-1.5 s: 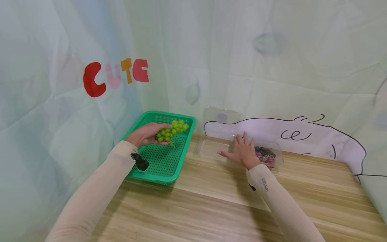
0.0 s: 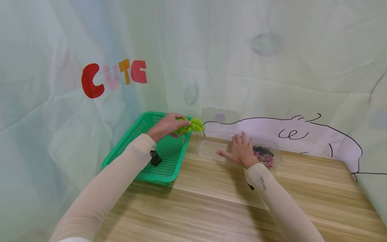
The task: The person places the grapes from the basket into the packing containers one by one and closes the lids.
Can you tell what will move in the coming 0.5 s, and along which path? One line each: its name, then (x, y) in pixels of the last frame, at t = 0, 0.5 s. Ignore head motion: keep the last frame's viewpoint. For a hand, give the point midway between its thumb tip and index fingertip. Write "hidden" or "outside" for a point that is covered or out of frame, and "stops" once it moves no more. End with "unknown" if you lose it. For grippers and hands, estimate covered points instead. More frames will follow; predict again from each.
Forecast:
bunch of green grapes: (189, 126) (199, 128)
left hand: (183, 123) (192, 124)

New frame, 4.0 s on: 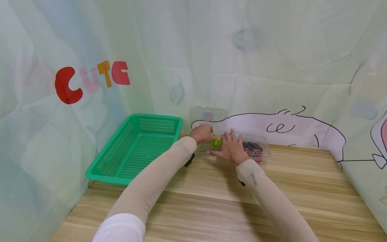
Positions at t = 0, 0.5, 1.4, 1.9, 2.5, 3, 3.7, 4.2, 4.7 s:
left hand: (206, 136) (206, 135) (203, 138) (202, 139) (201, 141) (201, 142) (202, 140) (202, 137) (198, 134)

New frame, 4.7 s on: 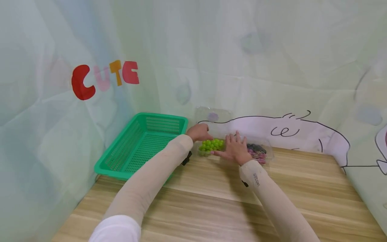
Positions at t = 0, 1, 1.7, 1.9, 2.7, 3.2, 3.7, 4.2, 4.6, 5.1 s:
left hand: (203, 134) (198, 135) (201, 136) (200, 139) (195, 138) (188, 139) (183, 142) (185, 144) stops

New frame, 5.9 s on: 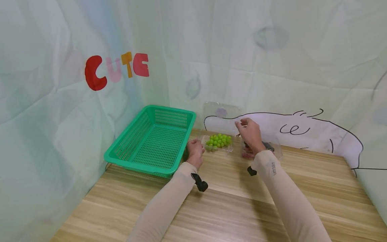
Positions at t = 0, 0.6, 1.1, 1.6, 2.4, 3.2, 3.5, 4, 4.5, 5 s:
right hand: (230, 121) (231, 118) (232, 114) (231, 112) (230, 114) (230, 120) (229, 123) (227, 130) (225, 139) (225, 146)

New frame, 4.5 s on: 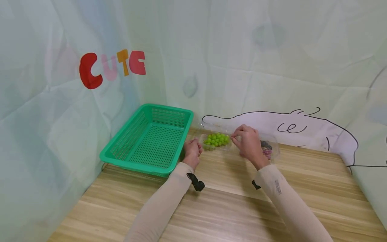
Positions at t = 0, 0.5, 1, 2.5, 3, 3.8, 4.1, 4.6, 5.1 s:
right hand: (223, 138) (223, 145) (223, 147) stops

